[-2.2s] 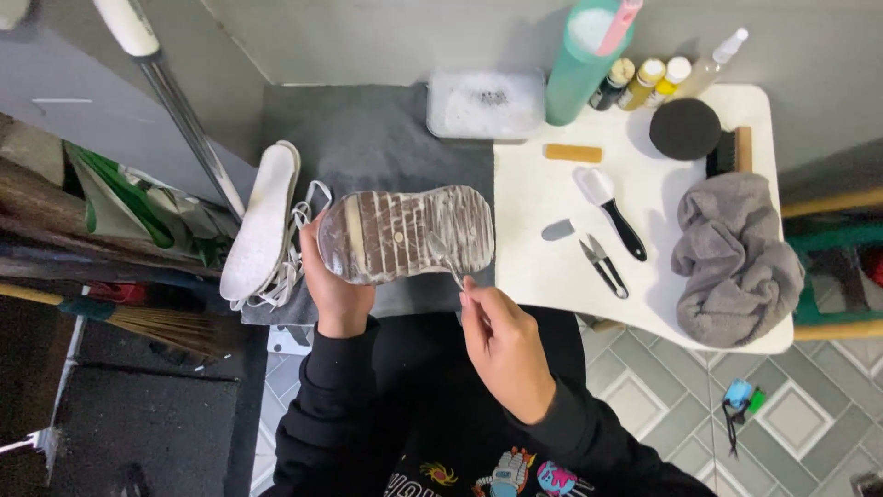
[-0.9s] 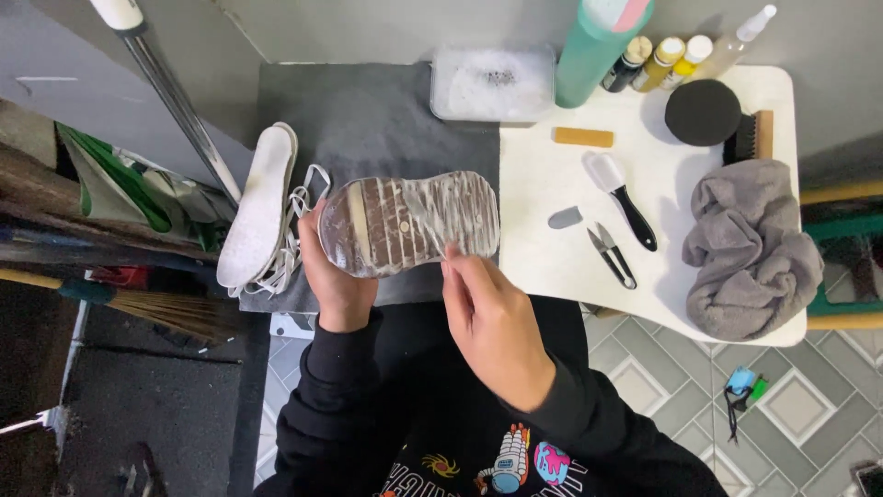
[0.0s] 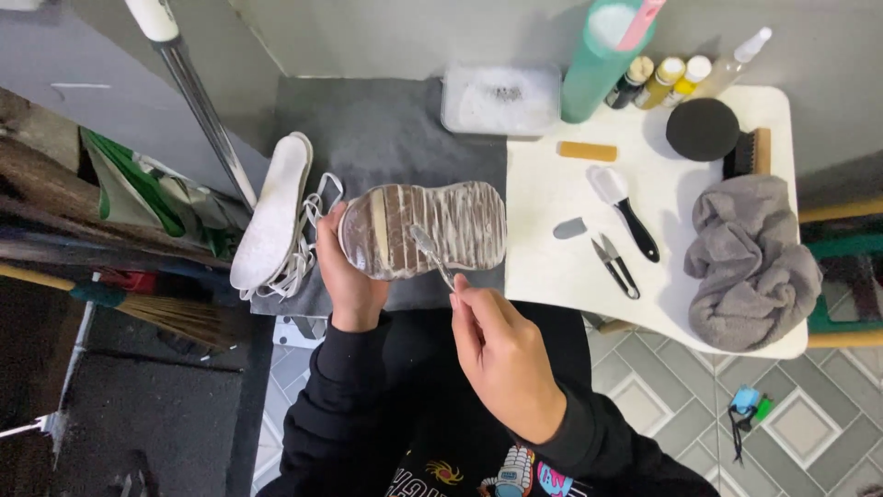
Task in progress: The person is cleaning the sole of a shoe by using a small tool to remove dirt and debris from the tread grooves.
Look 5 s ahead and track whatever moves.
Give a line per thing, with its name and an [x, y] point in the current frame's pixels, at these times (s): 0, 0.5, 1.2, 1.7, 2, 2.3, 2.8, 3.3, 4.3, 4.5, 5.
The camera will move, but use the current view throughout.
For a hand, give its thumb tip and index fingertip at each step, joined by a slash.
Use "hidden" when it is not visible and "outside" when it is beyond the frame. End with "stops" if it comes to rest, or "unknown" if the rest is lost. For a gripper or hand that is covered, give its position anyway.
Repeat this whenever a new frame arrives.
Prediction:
clear toothbrush: [447, 276] [442, 242] [436, 233] [428, 277] [421, 225] [422, 286] [429, 258] [439, 248] [438, 229] [437, 224] [445, 209]
left hand: [339, 211]/[348, 238] [348, 203]/[366, 223] [346, 202]/[368, 218] [343, 205]/[347, 231] [344, 198]/[360, 217] [343, 196]/[364, 213] [353, 190]/[370, 219] [364, 175]/[376, 198] stops
right hand: [454, 307]/[459, 308] [443, 270]/[443, 271] [443, 265]/[445, 258] [437, 306]/[440, 302] [429, 260]/[431, 250] [430, 317]/[432, 293] [453, 278]/[451, 262] [463, 255]/[475, 277] [463, 235]/[473, 256] [462, 229]/[471, 251] [466, 221]/[475, 238]

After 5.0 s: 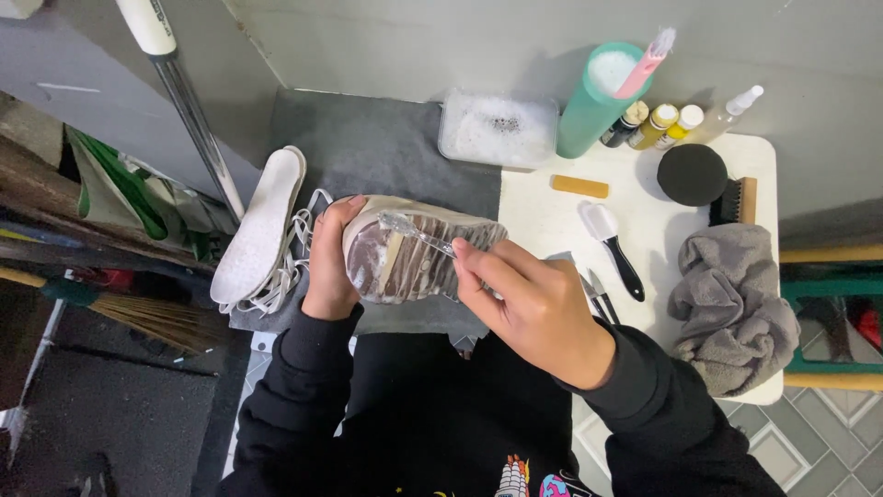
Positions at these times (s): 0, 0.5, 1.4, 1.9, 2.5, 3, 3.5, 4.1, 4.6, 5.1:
beige sneaker with brown sole: [421, 250] [419, 244] [429, 250] [419, 255] [411, 253] [412, 261] [420, 276] [415, 281] stops
clear toothbrush: [440, 246] [428, 289] [471, 249] [453, 259] [453, 308] [463, 320] [483, 289] [473, 296] [477, 280] [484, 328]
left hand: [364, 201]/[371, 225] [366, 188]/[374, 212] [372, 189]/[374, 213] [358, 200]/[377, 223] [336, 221]/[344, 247] [332, 233]/[354, 247] [344, 251]/[365, 257] [333, 267]/[359, 270] [330, 263]/[358, 259] [322, 267]/[348, 278]
right hand: [461, 259]/[469, 278] [443, 300]/[449, 312] [483, 256]/[484, 265] [458, 271]/[460, 281] [458, 326]/[466, 341] [467, 339]/[470, 347] [483, 300]/[479, 311] [470, 309]/[469, 312] [473, 294]/[472, 298] [486, 351]/[486, 348]

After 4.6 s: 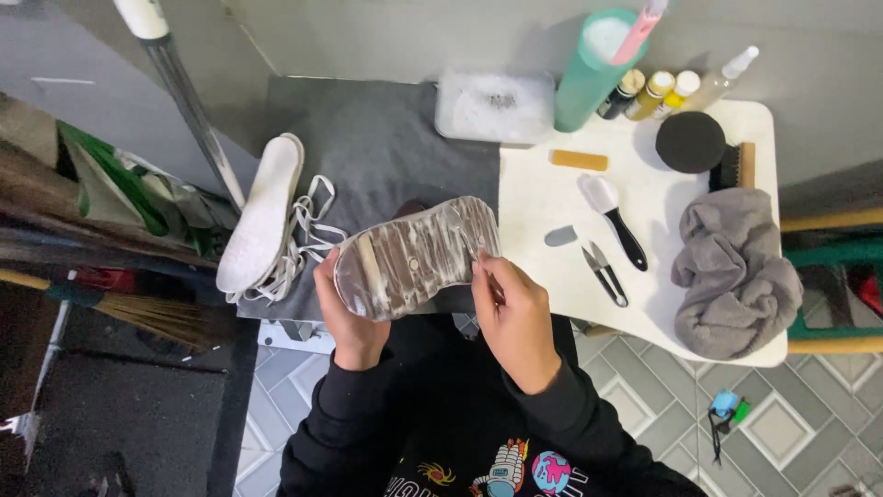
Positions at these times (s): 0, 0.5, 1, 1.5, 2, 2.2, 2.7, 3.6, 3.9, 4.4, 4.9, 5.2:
clear toothbrush: [479, 255] [487, 303] [486, 289] [490, 243] [499, 307] [503, 281] [513, 287] [504, 246] [508, 290] [513, 280] [517, 266] [514, 257]
left hand: [332, 247]/[359, 243] [324, 250]/[351, 260] [327, 251]/[350, 260] [335, 236]/[358, 244] [330, 256]/[362, 252] [335, 255]/[367, 264] [338, 248]/[367, 263] [338, 250]/[361, 249] [326, 245]/[347, 250] [305, 245]/[339, 231] [311, 245]/[349, 238] [317, 251]/[346, 248]
right hand: [475, 269]/[475, 273] [491, 325]/[490, 322] [487, 312]/[487, 301] [490, 256]/[488, 270] [503, 329]/[504, 329] [503, 303]/[502, 297] [514, 310]/[511, 305] [504, 264]/[501, 278] [509, 308]/[506, 318] [513, 295]/[517, 316] [516, 280]/[515, 297] [512, 272]/[509, 282]

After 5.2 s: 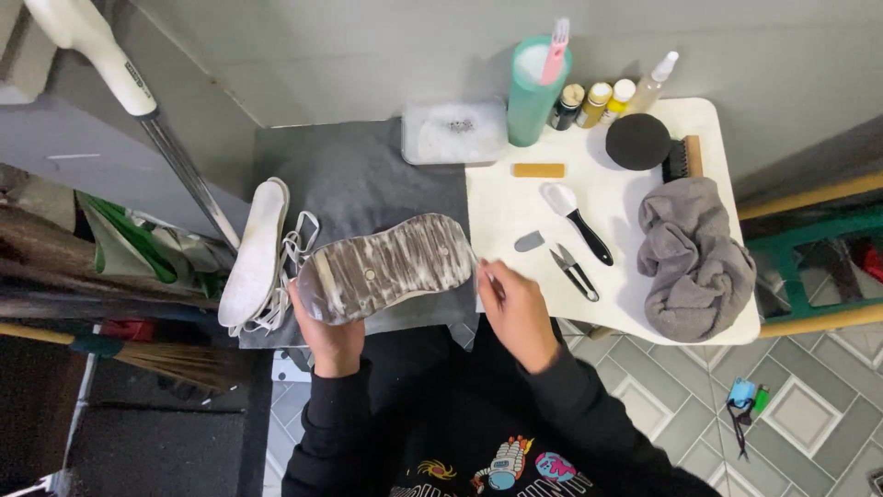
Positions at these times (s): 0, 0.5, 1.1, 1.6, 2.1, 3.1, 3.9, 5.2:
beige sneaker with brown sole: [385, 266] [387, 279] [390, 275] [387, 273] [386, 269] [387, 274] [390, 298] [406, 306]
clear toothbrush: [479, 261] [489, 268] [452, 275] [484, 259] [476, 252] [475, 285] [474, 279] [499, 159]
left hand: [299, 274]/[325, 269] [305, 275]/[330, 268] [309, 274]/[332, 275] [308, 266]/[333, 268] [307, 264]/[334, 265] [304, 274]/[331, 276] [328, 289]/[337, 296] [353, 292]/[351, 291]
right hand: [479, 274]/[477, 284] [494, 280]/[490, 284] [455, 289]/[454, 293] [487, 272]/[484, 280] [479, 266]/[475, 275] [477, 303]/[478, 308] [484, 295]/[479, 301] [509, 173]/[508, 165]

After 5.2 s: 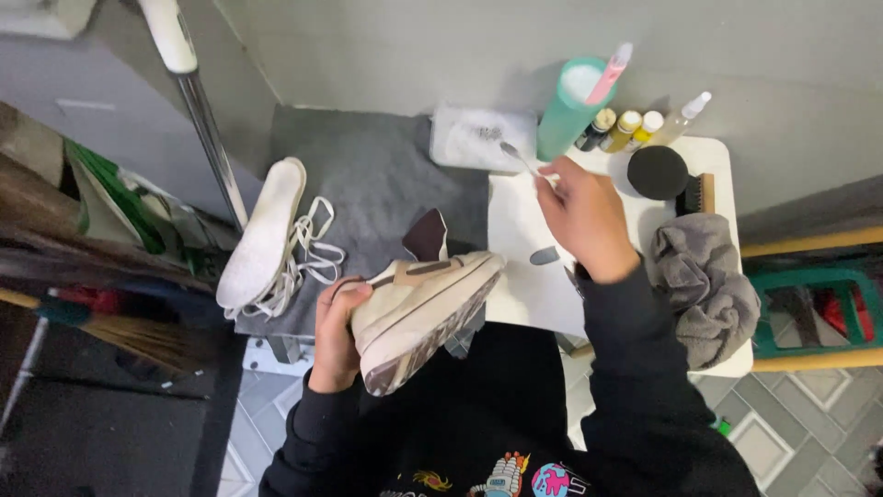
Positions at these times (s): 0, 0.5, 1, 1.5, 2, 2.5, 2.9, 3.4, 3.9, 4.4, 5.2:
beige sneaker with brown sole: [419, 306] [410, 311] [407, 308] [416, 303] [404, 262] [398, 264] [390, 264] [394, 268] [399, 265] [394, 264] [388, 267]
clear toothbrush: [534, 171] [495, 140] [491, 145] [528, 198] [502, 244] [457, 291] [459, 276] [428, 318] [476, 267] [469, 265] [455, 275]
left hand: [368, 286]/[364, 285] [359, 290]/[354, 302] [359, 287]/[343, 309] [380, 267]/[369, 276] [365, 240]/[351, 242] [352, 237]/[336, 234] [342, 240]/[326, 233] [347, 248]/[331, 243] [352, 254]/[351, 252] [345, 256]/[340, 248] [342, 253]/[333, 247]
right hand: [543, 186]/[542, 178] [498, 152]/[500, 162] [495, 146]/[494, 150] [536, 211]/[533, 199] [514, 263]/[506, 254] [464, 306]/[459, 313] [462, 287]/[459, 301] [438, 334]/[439, 344] [482, 289]/[476, 279] [472, 286]/[469, 280] [459, 294]/[466, 306]

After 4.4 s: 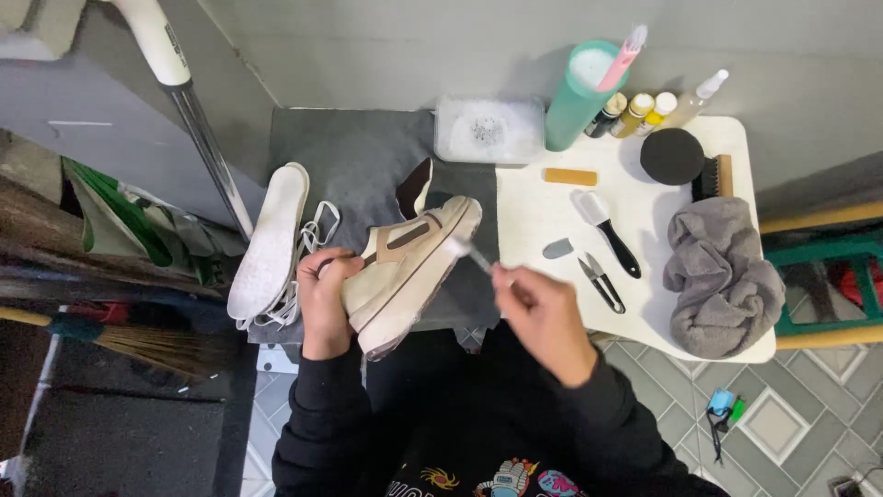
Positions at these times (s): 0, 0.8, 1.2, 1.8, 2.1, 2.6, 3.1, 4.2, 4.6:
clear toothbrush: [487, 266] [474, 278] [444, 331] [451, 332] [490, 260] [460, 256] [451, 290] stops
left hand: [358, 262]/[353, 255] [355, 260]/[346, 254] [361, 263]/[360, 258] [363, 263]/[350, 256] [354, 263]/[343, 255] [342, 260]/[337, 261] [347, 263]/[334, 256] [347, 276]/[340, 268] [347, 269]/[334, 262]
right hand: [493, 289]/[488, 282] [479, 298]/[487, 309] [456, 345]/[462, 352] [466, 342]/[470, 358] [496, 273]/[499, 285] [470, 272]/[467, 284] [463, 307]/[463, 311] [476, 307]/[473, 315] [467, 309]/[471, 320]

